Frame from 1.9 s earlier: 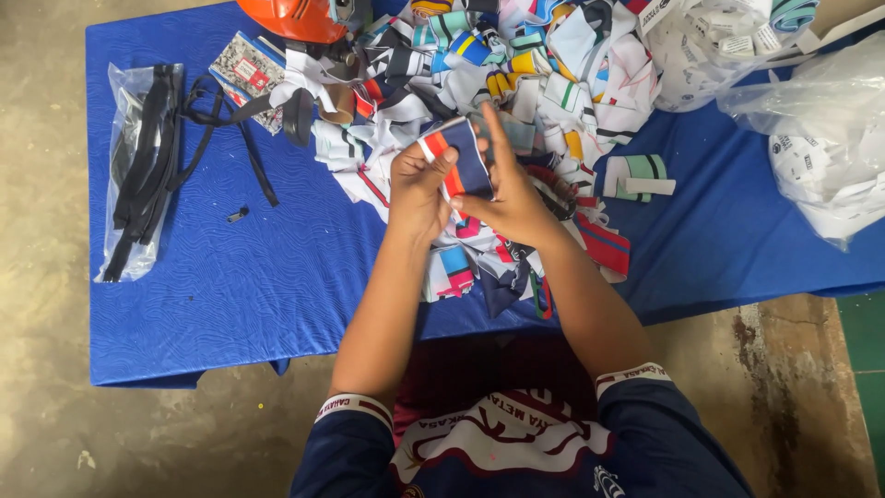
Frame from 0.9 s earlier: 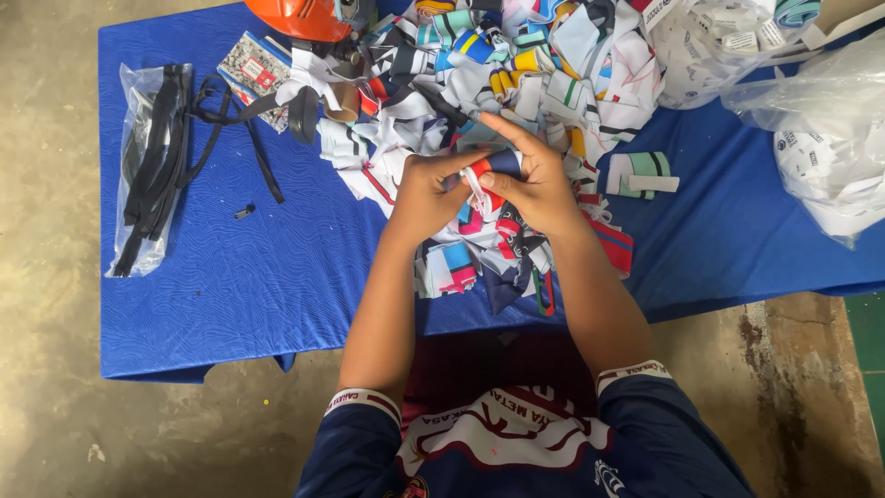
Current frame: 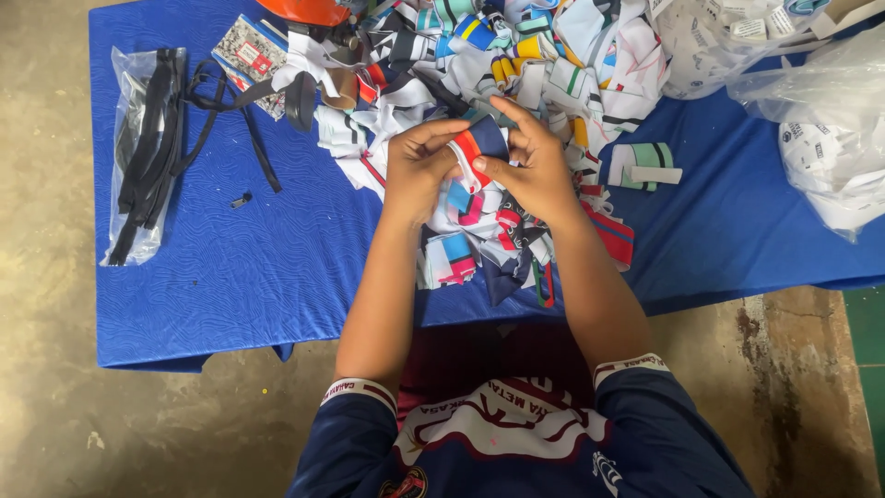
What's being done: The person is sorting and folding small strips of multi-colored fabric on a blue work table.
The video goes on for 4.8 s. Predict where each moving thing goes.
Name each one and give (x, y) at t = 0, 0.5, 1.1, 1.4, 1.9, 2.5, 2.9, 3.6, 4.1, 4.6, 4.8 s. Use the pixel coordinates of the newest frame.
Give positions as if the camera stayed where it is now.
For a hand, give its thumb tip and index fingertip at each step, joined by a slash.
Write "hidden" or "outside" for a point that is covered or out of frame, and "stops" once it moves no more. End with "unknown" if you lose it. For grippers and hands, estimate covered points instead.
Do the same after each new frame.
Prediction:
navy, orange and white fabric strip: (478, 149) (452, 264) stops
white fabric strip with black stripe: hidden hidden hidden hidden hidden (479, 115) (464, 129) (461, 108) (461, 106) (464, 121) (464, 126)
left hand: (462, 152)/(468, 125) (424, 130)/(441, 112) (443, 128)/(453, 117) (443, 130)/(451, 113) (467, 109)/(463, 92) (470, 114)/(467, 99) (431, 99)/(445, 80) (452, 111)/(447, 91) (469, 124)/(423, 70) (442, 102)/(434, 71) (441, 109)/(443, 79)
right hand: (472, 163)/(491, 98) (456, 270)/(417, 225) (477, 147)/(473, 113) (473, 161)/(473, 163) (466, 186)/(462, 171) (500, 104)/(485, 105) (485, 137)/(454, 93) (480, 112)/(469, 90) (472, 112)/(458, 95) (473, 130)/(456, 92) (478, 138)/(458, 92)

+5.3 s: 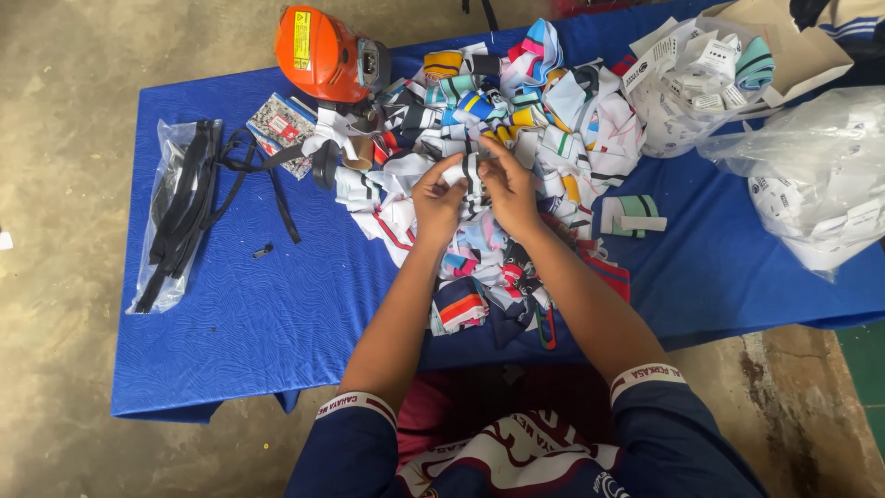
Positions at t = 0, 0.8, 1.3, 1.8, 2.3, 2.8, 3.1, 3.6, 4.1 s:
white fabric strip with black stripe: (465, 174) (483, 166) (488, 155) (464, 178) (478, 173) (502, 158) (513, 170) (478, 185) (444, 167)
left hand: (468, 183)/(460, 156) (466, 180)/(470, 168) (481, 180)/(484, 183) (457, 163)/(465, 165) (482, 178)/(485, 151) (488, 199)/(498, 198) (476, 211)/(489, 219) (454, 176)/(470, 188) (440, 160)/(441, 167)
right hand: (485, 171)/(480, 139) (489, 170)/(498, 131) (490, 169)/(512, 120) (479, 175)/(480, 139) (488, 178)/(488, 143) (499, 166)/(514, 129) (515, 159)/(543, 115) (489, 189)/(455, 166) (467, 193)/(476, 159)

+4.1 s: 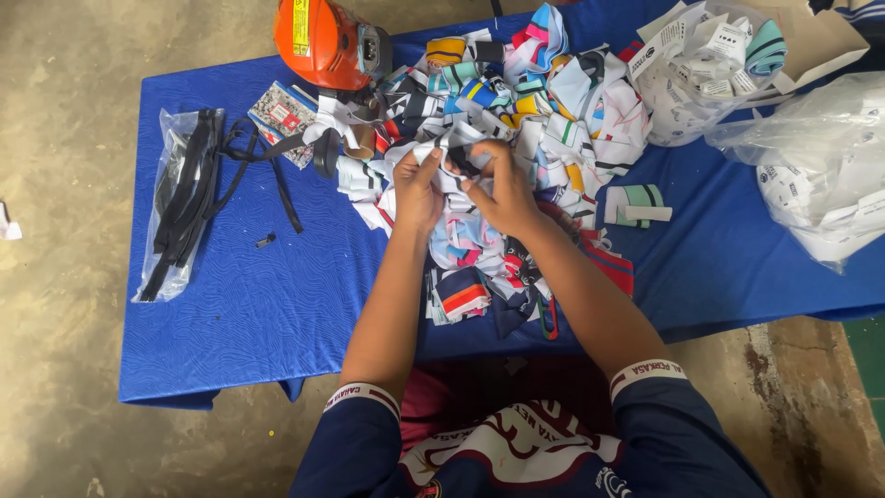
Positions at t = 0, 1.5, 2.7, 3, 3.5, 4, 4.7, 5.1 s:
white fabric strip with black stripe: (445, 155) (463, 158) (469, 164) (472, 158) (482, 161) (492, 171) (477, 164) (448, 168)
left hand: (441, 148)/(443, 155) (446, 159)/(452, 152) (473, 168)/(478, 170) (474, 164)/(480, 163) (469, 173)/(466, 165) (465, 185)/(472, 169) (421, 192)/(447, 152) (391, 172)/(435, 126)
right hand: (469, 181)/(478, 146) (474, 187)/(447, 171) (477, 164)/(472, 141) (479, 165)/(480, 142) (502, 163)/(492, 135) (495, 149)/(494, 142) (518, 150)/(506, 145) (487, 165)/(478, 153)

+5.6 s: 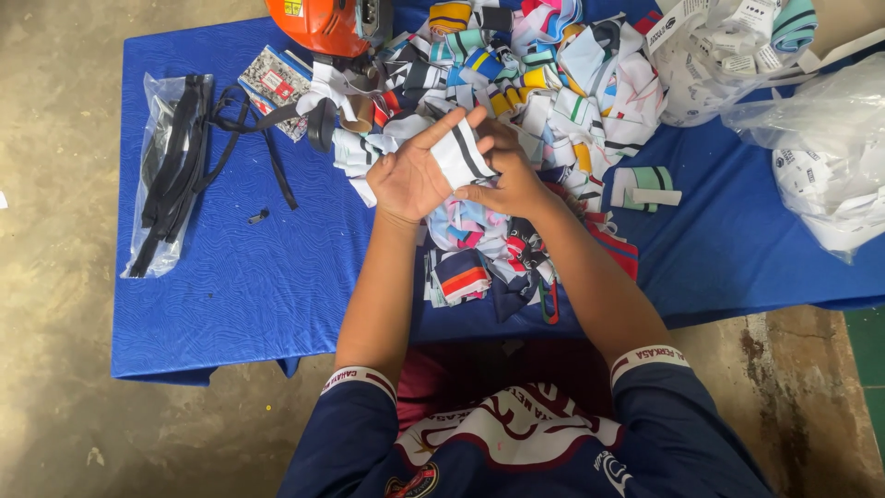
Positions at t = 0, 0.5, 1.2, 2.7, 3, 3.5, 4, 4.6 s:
white fabric strip with black stripe: (462, 154) (455, 143) (462, 148) (467, 138) (471, 155) (470, 145) (462, 147) (473, 129)
left hand: (384, 161)/(463, 110) (383, 157)/(452, 96) (423, 153)/(467, 105) (454, 127)/(457, 122) (493, 166)/(483, 138) (471, 142)/(471, 138) (418, 119)/(418, 116) (410, 117)/(412, 118)
right hand: (455, 188)/(458, 165) (469, 159)/(478, 138) (472, 147)/(475, 146) (478, 151)/(477, 148) (485, 147)/(477, 144) (468, 170)/(483, 102) (483, 168)/(481, 107) (544, 162)/(530, 137)

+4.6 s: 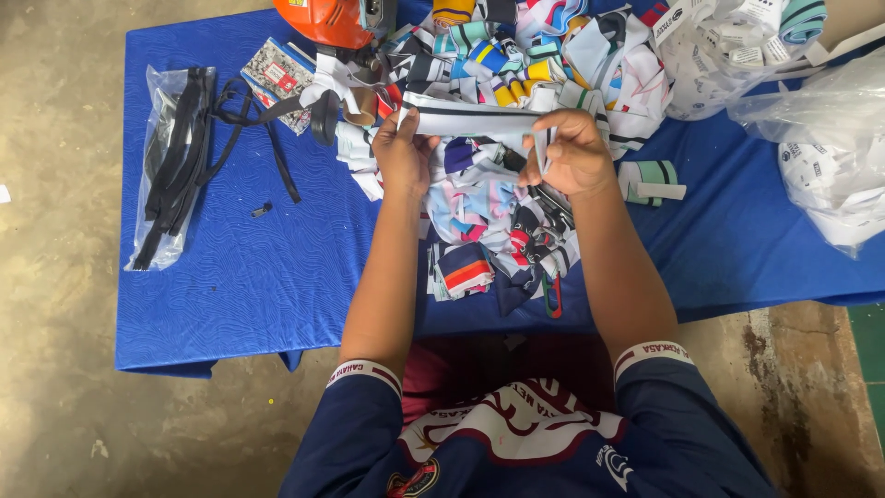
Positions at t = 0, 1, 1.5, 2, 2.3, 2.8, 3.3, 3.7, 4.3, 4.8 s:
white fabric strip with black stripe: (477, 122) (537, 120) (529, 111) (524, 108) (520, 125) (532, 139) (508, 163) (478, 150) (475, 148) (482, 151)
left hand: (414, 110)/(416, 111) (515, 155)/(515, 124) (472, 140)/(473, 117) (441, 120)/(447, 104) (447, 122)/(452, 96) (485, 137)/(491, 106) (472, 134)/(488, 133) (456, 121)/(445, 107) (451, 117)/(444, 112) (481, 131)/(460, 95)
right hand: (548, 155)/(535, 129) (551, 128)/(558, 56) (576, 101)/(601, 42) (589, 95)/(610, 39) (582, 121)/(571, 75) (557, 121)/(546, 82) (504, 156)/(492, 117) (474, 173)/(477, 98) (468, 155)/(490, 167) (477, 161)/(509, 166)

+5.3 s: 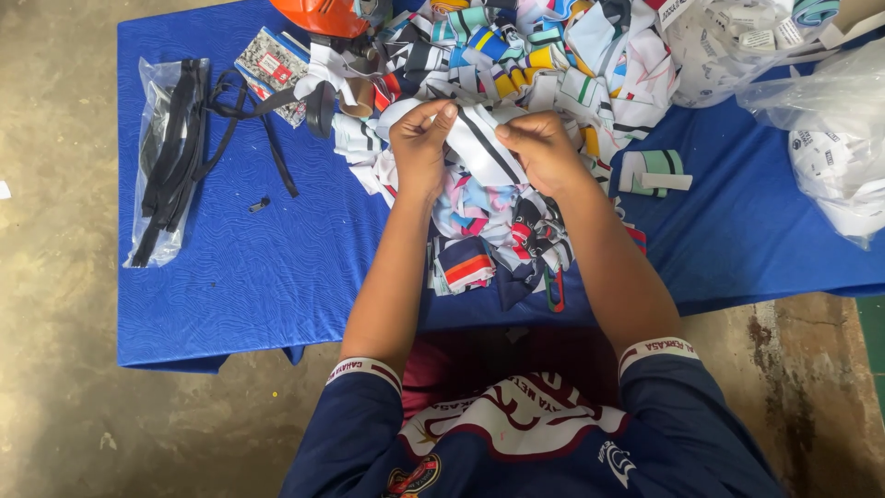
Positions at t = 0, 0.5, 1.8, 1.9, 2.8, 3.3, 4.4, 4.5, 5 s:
white fabric strip with black stripe: (484, 142) (477, 143) (523, 125) (523, 123) (515, 123) (480, 107) (480, 112) (481, 111) (478, 120)
left hand: (451, 107)/(448, 101) (444, 102)/(440, 96) (516, 167)/(527, 120) (522, 186)/(534, 167) (484, 171)/(501, 110) (458, 122)/(422, 61) (487, 148)/(458, 68) (486, 150)/(459, 68) (494, 158)/(469, 71)
right hand: (491, 125)/(497, 147) (499, 128)/(503, 145) (565, 78)/(555, 79) (566, 78)/(556, 76) (574, 75)/(557, 72) (524, 104)/(517, 111) (499, 136)/(517, 155) (500, 137)/(521, 157) (501, 146)/(507, 163)

